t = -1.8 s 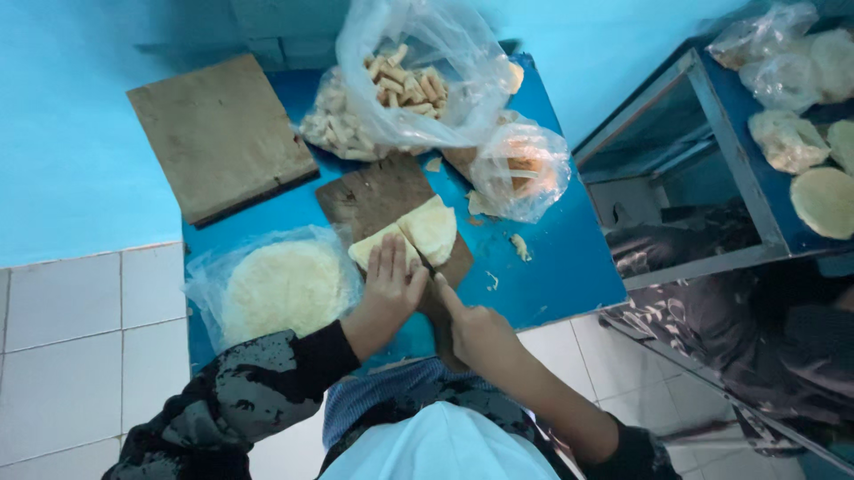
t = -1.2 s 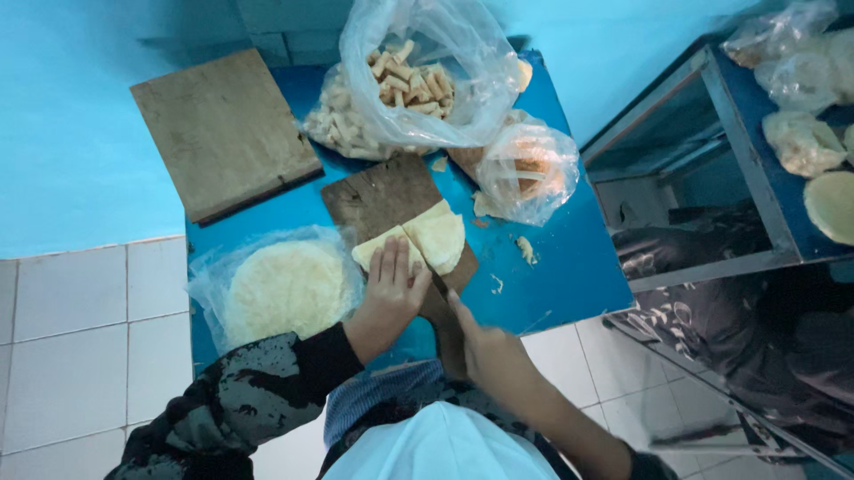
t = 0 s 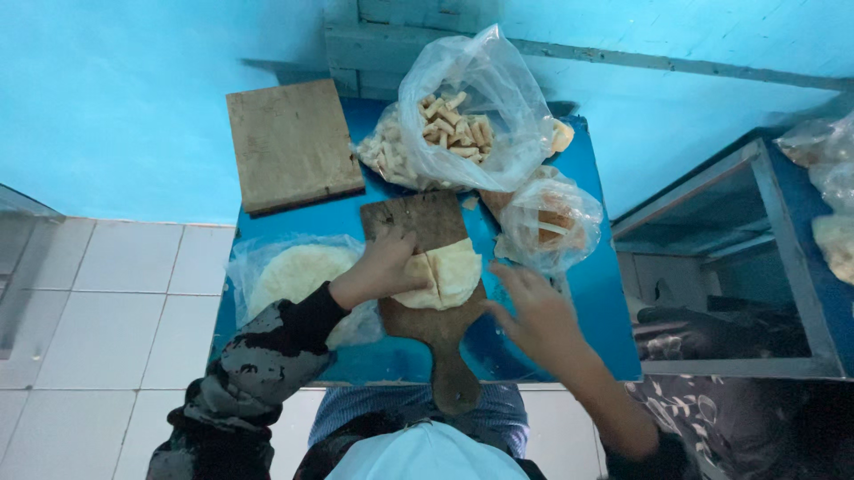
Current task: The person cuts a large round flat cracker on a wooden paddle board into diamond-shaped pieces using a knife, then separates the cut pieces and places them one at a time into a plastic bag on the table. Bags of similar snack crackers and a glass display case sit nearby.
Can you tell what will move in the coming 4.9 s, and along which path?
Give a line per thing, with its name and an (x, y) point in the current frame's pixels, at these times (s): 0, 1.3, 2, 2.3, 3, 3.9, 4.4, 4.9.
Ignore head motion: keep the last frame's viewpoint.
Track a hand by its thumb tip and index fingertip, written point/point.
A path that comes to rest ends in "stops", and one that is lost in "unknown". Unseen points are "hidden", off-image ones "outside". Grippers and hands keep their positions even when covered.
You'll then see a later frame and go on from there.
knife with wooden handle: (564, 291) (564, 291) (569, 333) (582, 340) (454, 338) (443, 343) (447, 352) (462, 372)
thick wedge stack of pale sheets: (416, 283) (412, 322) (417, 301) (419, 305) (409, 304) (406, 301) stops
wedge stack of pale sheets: (456, 272) (463, 319) (459, 288) stops
left hand: (425, 286)/(415, 253) (423, 327)/(425, 304) (417, 303)/(427, 271) (410, 302)/(434, 288) (409, 306)/(419, 278) (406, 301)/(410, 277) (408, 298)/(408, 273) (410, 291)/(411, 266)
right hand: (491, 307)/(498, 266) (476, 331)/(460, 301) (542, 381)/(587, 336) (577, 383)/(602, 342) (469, 397)/(469, 345) (446, 400)/(456, 350) (454, 418)/(462, 362) (478, 424)/(477, 376)

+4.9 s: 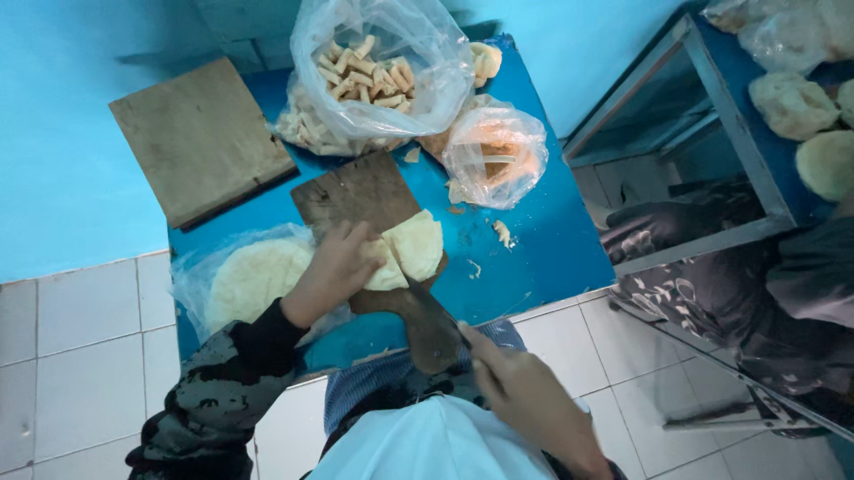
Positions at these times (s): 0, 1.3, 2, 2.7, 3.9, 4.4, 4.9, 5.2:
knife with wooden handle: (450, 325) (547, 273) stops
thick wedge stack of pale sheets: (383, 267) (379, 281) (374, 283) (341, 196) (351, 219) stops
wedge stack of pale sheets: (416, 245) (424, 265) (441, 258) (494, 278) (350, 204) (355, 205) (351, 210) (351, 210)
thin wedge-shaped sheet: hidden hidden hidden hidden hidden hidden (338, 177) (355, 179)
left hand: (381, 261)/(376, 236) (389, 287)/(393, 259) (386, 286)/(387, 256) (349, 180)/(334, 166) (353, 176)/(344, 164) (370, 197)/(351, 169) (329, 167)/(329, 151) (333, 172)/(334, 160)
right hand: (479, 367)/(467, 324) (434, 266)/(383, 232) (459, 266)/(409, 205) (521, 284)/(477, 217) (358, 180)/(346, 126) (368, 176)/(349, 126) (344, 133)/(343, 111) (379, 140)/(376, 120)

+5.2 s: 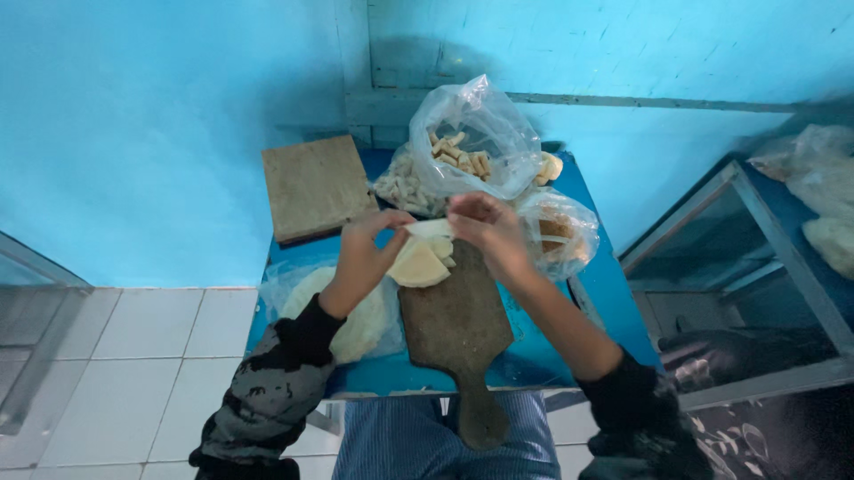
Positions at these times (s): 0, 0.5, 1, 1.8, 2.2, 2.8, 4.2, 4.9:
wedge stack of pale sheets: (419, 261) (419, 261) (419, 261) (414, 252) (410, 253) (429, 254) (443, 269) (443, 318)
thin wedge-shaped sheet: (430, 229) (472, 286) (468, 293) stops
left hand: (406, 230)/(410, 221) (442, 296)/(448, 288) (443, 306)/(443, 292) (452, 299)/(452, 289) (444, 282)/(453, 270) (427, 271)/(425, 226) (438, 283)/(447, 241) (436, 323)/(464, 266)
right hand: (450, 212)/(451, 197) (479, 284)/(474, 257) (467, 388)/(489, 332) (444, 443)/(474, 372) (435, 450)/(470, 375) (432, 464)/(470, 377) (450, 293)/(464, 247) (485, 264)/(498, 227)

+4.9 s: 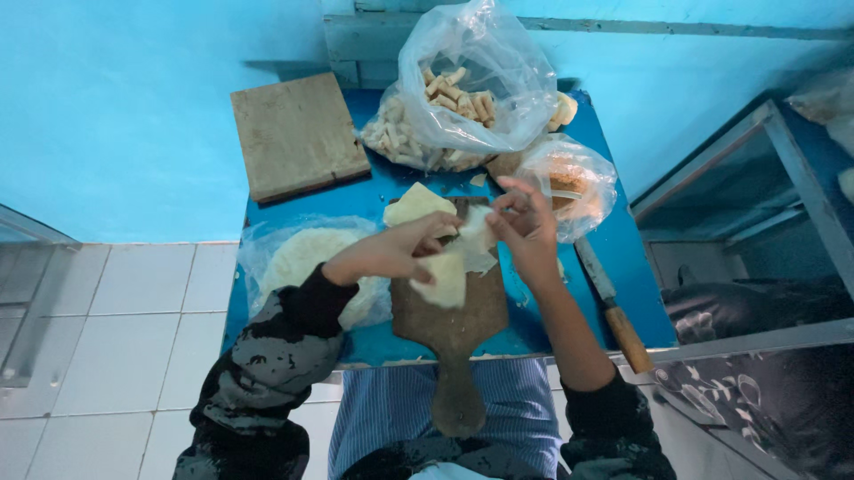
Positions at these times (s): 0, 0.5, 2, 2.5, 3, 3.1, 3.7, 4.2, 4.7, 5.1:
wedge stack of pale sheets: (440, 279) (412, 321) (410, 315) (436, 310) (444, 311) (446, 312) (433, 316) (433, 316) (433, 316) (424, 312)
thin wedge-shaped sheet: (476, 229) (474, 267) (464, 263) stops
thin wedge-shaped sheet: hidden hidden hidden (470, 267) (555, 257) (551, 269) (478, 260) (470, 268) (467, 274) (462, 276)
left hand: (433, 283)/(464, 222) (464, 267)/(465, 253) (416, 212)/(431, 198) (458, 287)/(462, 262) (447, 322)/(462, 296) (444, 326)/(437, 307) (460, 258)/(460, 250) (443, 284)/(449, 280) (445, 298)/(448, 276) (421, 306)/(422, 276)
right hand: (486, 220)/(501, 179) (477, 262)/(473, 213) (418, 340)/(413, 304) (482, 269)/(490, 237) (570, 250)/(594, 218) (568, 257)/(586, 223) (507, 247)/(512, 215) (495, 293)/(493, 274) (503, 302)/(490, 275) (483, 304)/(471, 280)

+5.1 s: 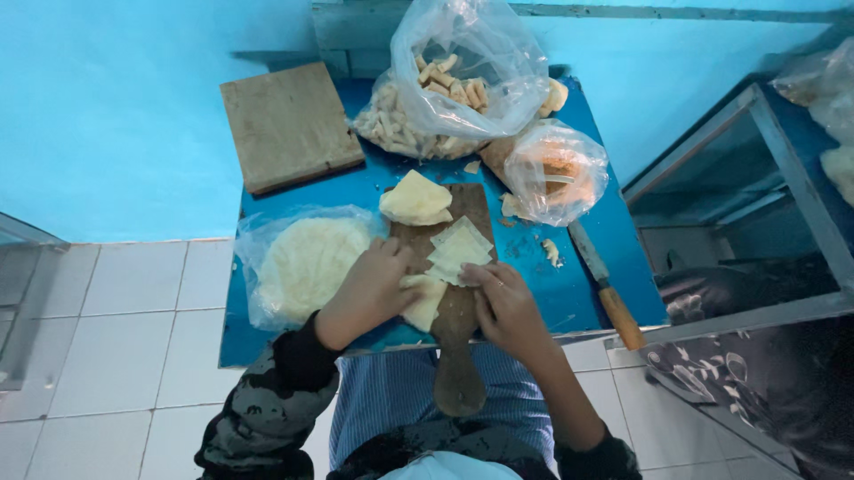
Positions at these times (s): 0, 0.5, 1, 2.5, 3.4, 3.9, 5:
wedge stack of pale sheets: (422, 300) (431, 292) (429, 310) (387, 296) (424, 306) (436, 313) (370, 290)
thin wedge-shaped sheet: hidden hidden (474, 308) (459, 263) (457, 276) stops
left hand: (418, 295)/(418, 266) (431, 308)/(431, 291) (407, 287)/(415, 291) (440, 280)/(438, 261) (425, 320)/(423, 299) (438, 317)/(432, 301) (448, 287)/(449, 260)
right hand: (479, 291)/(467, 268) (432, 324)/(460, 282) (494, 296)/(513, 266) (472, 281)/(493, 246) (431, 334)/(457, 296) (451, 327)/(475, 287) (478, 285)/(503, 248)

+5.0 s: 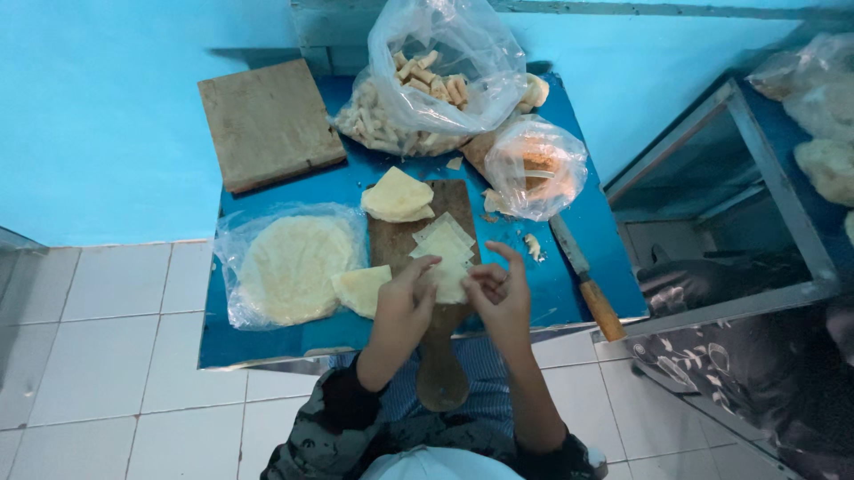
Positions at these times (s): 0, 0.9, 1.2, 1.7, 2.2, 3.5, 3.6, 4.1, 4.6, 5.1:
thin wedge-shaped sheet: hidden hidden hidden (373, 266) (438, 264) (438, 304) stops
thin wedge-shaped sheet: hidden hidden hidden hidden hidden hidden hidden hidden (328, 259) (453, 330)
left hand: (434, 284)/(435, 257) (413, 290)/(404, 260) (368, 327)/(371, 305) (366, 257)/(364, 251) (424, 289)/(423, 278) (410, 306)/(408, 286) (388, 322)/(386, 301) (375, 306)/(375, 298) (315, 244)/(315, 240) (449, 347)/(440, 310)
right hand: (465, 282)/(489, 244) (465, 285)/(497, 249) (484, 284)/(511, 259) (403, 327)/(394, 296) (458, 283)/(454, 250) (471, 305)/(489, 259) (467, 308)/(483, 266) (437, 324)/(439, 287) (406, 327)/(398, 289) (466, 326)/(485, 279)

